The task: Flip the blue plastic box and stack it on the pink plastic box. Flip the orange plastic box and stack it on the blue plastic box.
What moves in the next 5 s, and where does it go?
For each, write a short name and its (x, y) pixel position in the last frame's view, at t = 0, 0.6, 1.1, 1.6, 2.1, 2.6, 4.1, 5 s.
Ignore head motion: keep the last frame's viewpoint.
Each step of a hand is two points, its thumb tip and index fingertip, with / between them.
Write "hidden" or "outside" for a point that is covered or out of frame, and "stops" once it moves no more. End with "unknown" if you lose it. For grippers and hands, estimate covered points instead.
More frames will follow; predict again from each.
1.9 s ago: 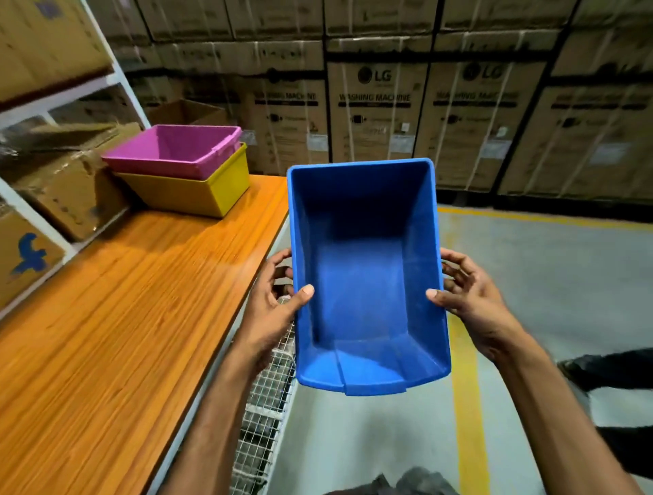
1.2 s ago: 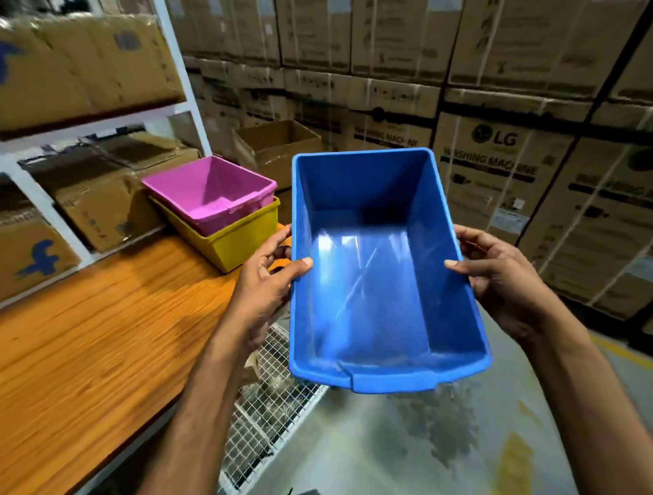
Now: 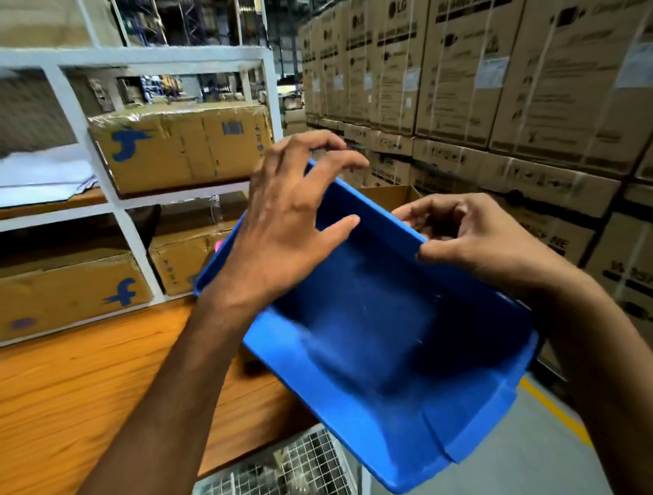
blue plastic box: (372, 322) (439, 302) (363, 193) (271, 203) (242, 211) (254, 228) (259, 257) (251, 249)
left hand: (357, 222)/(365, 172) (386, 230)/(395, 218) (285, 188)/(280, 176) (203, 192)/(202, 194) (175, 201)/(182, 196) (198, 227)/(199, 220) (210, 275)/(203, 262) (192, 297)/(171, 279)
right hand: (422, 259)/(393, 228) (449, 208)/(431, 178) (437, 212)/(454, 186) (334, 195)/(329, 179) (295, 186)/(279, 175) (299, 215)/(288, 203) (297, 249)/(298, 233) (255, 277)/(249, 256)

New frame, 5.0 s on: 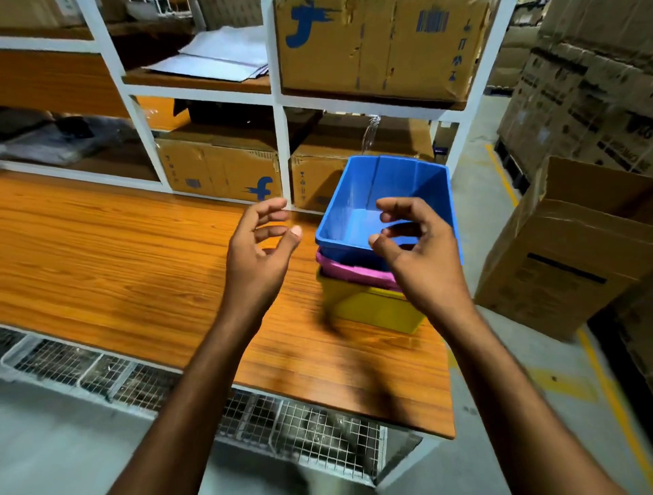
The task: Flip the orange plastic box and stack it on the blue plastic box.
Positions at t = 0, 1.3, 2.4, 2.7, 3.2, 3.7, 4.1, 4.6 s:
left hand: (291, 233)/(279, 204) outside outside outside outside outside outside outside
right hand: (370, 242)/(373, 212) outside outside outside outside outside outside outside

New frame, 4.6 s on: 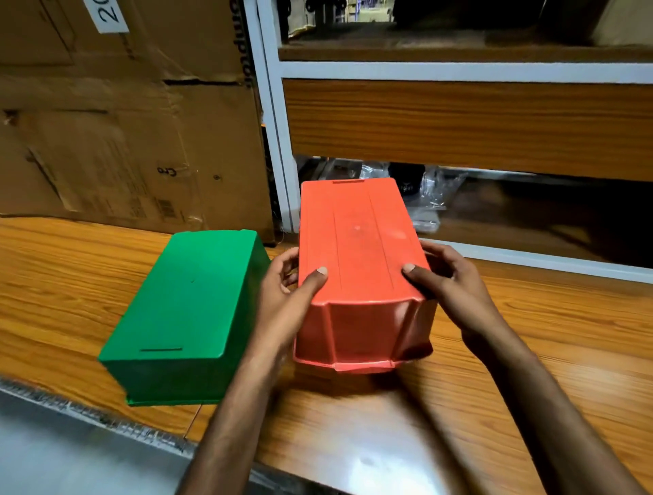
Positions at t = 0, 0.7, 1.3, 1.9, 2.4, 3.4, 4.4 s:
orange plastic box: (362, 270) (388, 239) (407, 279) (406, 274) (410, 268) (430, 282) outside
left hand: (319, 271)/(303, 249) (285, 220)/(311, 223) (351, 255)/(346, 234) (349, 284)/(342, 264) (343, 278)/(341, 256) (396, 249)/(386, 225) outside/(645, 395)
right hand: (409, 269)/(413, 245) (509, 303)/(463, 210) (519, 283)/(492, 254) (482, 332)/(499, 285) (470, 309)/(486, 234) (501, 318)/(506, 291) outside

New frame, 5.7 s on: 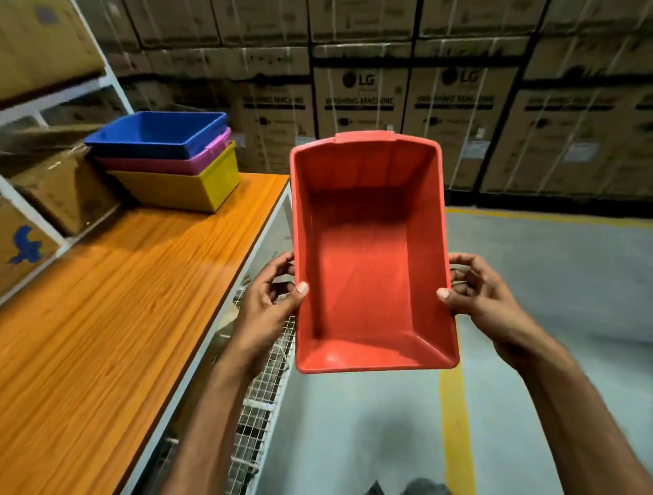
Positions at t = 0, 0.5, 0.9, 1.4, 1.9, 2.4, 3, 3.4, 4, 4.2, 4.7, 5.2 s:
orange plastic box: (371, 253) (360, 172) (302, 135) (201, 101) (125, 88) (98, 86) (128, 114) (114, 70) (97, 57) (92, 58) (126, 115) (130, 137)
left hand: (308, 287)/(298, 252) (330, 159)/(319, 142) (278, 95)/(271, 88) (185, 44)/(176, 42) (138, 45)/(128, 36) (131, 55)/(106, 39) outside outside (116, 4)/outside (111, 11)/(104, 7) (120, 44)/(110, 48) (118, 76)/(115, 81)
right hand: (439, 295)/(440, 264) (414, 153)/(407, 139) (360, 73)/(344, 73) (264, 39)/(246, 38) (200, 32)/(184, 32) (184, 37)/(170, 30) (186, 13)/outside outside (197, 38)/(192, 28) (197, 37)/(188, 21) (190, 37)/(177, 33) (175, 62)/(171, 56)

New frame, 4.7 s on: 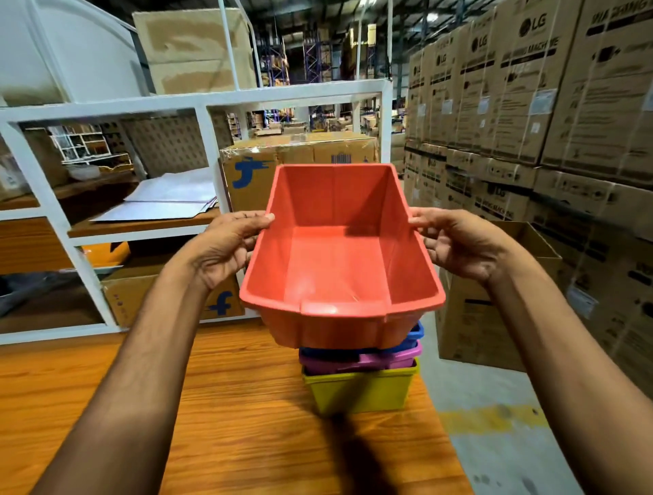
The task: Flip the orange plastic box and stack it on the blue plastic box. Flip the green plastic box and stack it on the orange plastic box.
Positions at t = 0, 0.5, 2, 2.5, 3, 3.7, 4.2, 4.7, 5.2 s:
orange plastic box: (341, 255) (346, 270) (347, 285) (343, 283) (343, 283) (343, 283) hidden hidden hidden
left hand: (274, 222)/(278, 219) (293, 239)/(293, 241) (302, 269)/(301, 269) (299, 263)/(298, 260) (292, 371)/(280, 351) outside outside outside outside
right hand: (407, 226)/(396, 214) (398, 237)/(396, 229) (396, 264)/(400, 258) (402, 261)/(400, 253) (375, 369)/(368, 345) outside outside outside outside

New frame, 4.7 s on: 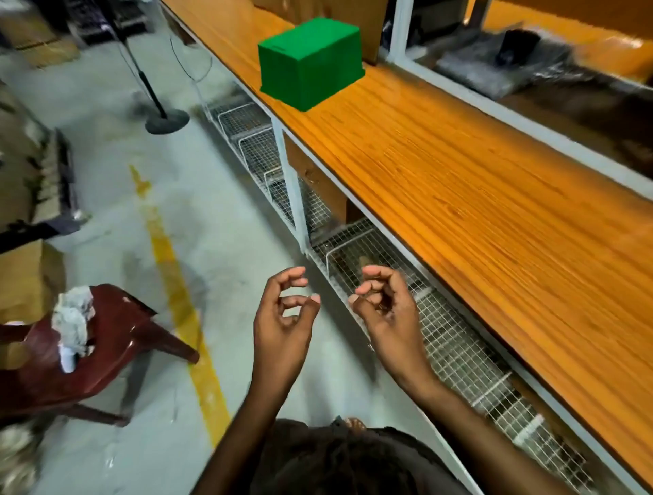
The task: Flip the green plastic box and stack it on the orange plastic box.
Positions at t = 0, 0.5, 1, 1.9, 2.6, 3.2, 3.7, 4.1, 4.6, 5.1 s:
green plastic box: (311, 61) (311, 61) (311, 61) (309, 66) (308, 21) outside (312, 2) (316, 34) (314, 27) (311, 47)
left hand: (314, 298)/(306, 273) (256, 171)/(249, 153) (240, 82)/(236, 70) (280, 43)/(285, 44) outside outside outside (287, 9)/outside outside (288, 14)/(304, 3)
right hand: (352, 299)/(360, 274) (276, 181)/(281, 156) (269, 88)/(274, 74) (307, 46)/(328, 53) outside outside outside outside (310, 6)/outside (300, 32)/(319, 14)

